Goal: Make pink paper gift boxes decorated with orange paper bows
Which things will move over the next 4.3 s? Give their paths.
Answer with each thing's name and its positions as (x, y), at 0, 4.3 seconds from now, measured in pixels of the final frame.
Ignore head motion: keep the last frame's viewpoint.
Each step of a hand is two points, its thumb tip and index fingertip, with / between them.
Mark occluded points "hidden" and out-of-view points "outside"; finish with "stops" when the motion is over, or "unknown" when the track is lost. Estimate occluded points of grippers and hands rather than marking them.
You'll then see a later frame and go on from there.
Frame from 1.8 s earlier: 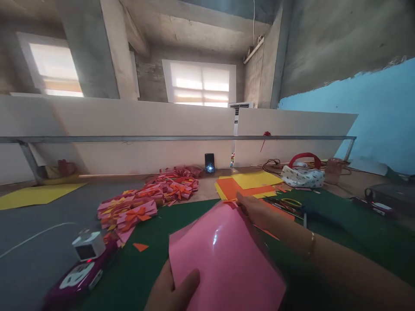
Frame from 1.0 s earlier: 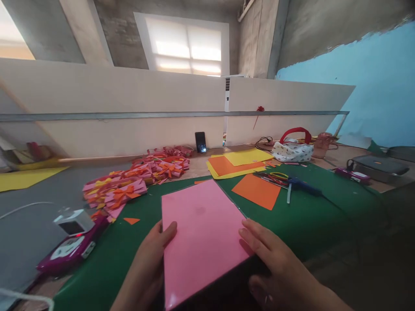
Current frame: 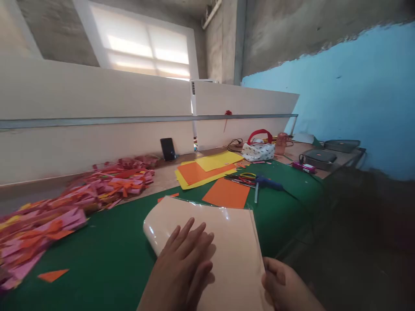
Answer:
plastic-wrapped pack of colored paper: (213, 251) (129, 265)
right hand: (261, 270)/(246, 262) (199, 240)/(192, 258)

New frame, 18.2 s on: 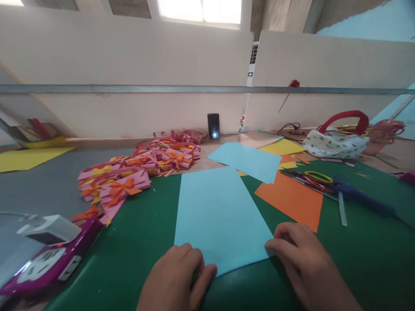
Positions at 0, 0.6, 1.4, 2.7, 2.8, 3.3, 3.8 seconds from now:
right hand: (280, 249)/(273, 255) (295, 270)/(277, 256) (268, 277)/(253, 266) (268, 278)/(252, 260) (270, 264)/(253, 258) (264, 252)/(256, 262) (258, 243)/(258, 256)

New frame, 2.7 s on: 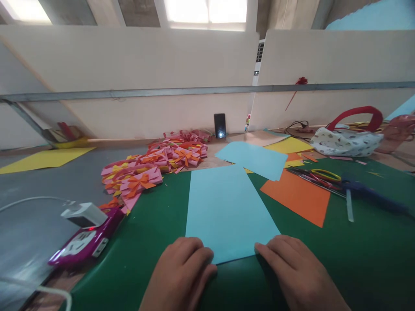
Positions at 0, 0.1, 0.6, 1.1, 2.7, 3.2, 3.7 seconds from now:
light blue paper sheet with folded edge: (226, 211) (225, 210) (220, 207) (221, 206) (222, 210) (223, 208) (221, 204)
right hand: (271, 264)/(257, 248) (273, 252)/(258, 247) (267, 241)/(260, 251) (263, 235)/(262, 246) (283, 244)/(269, 241) (279, 236)/(269, 242) (272, 228)/(271, 242)

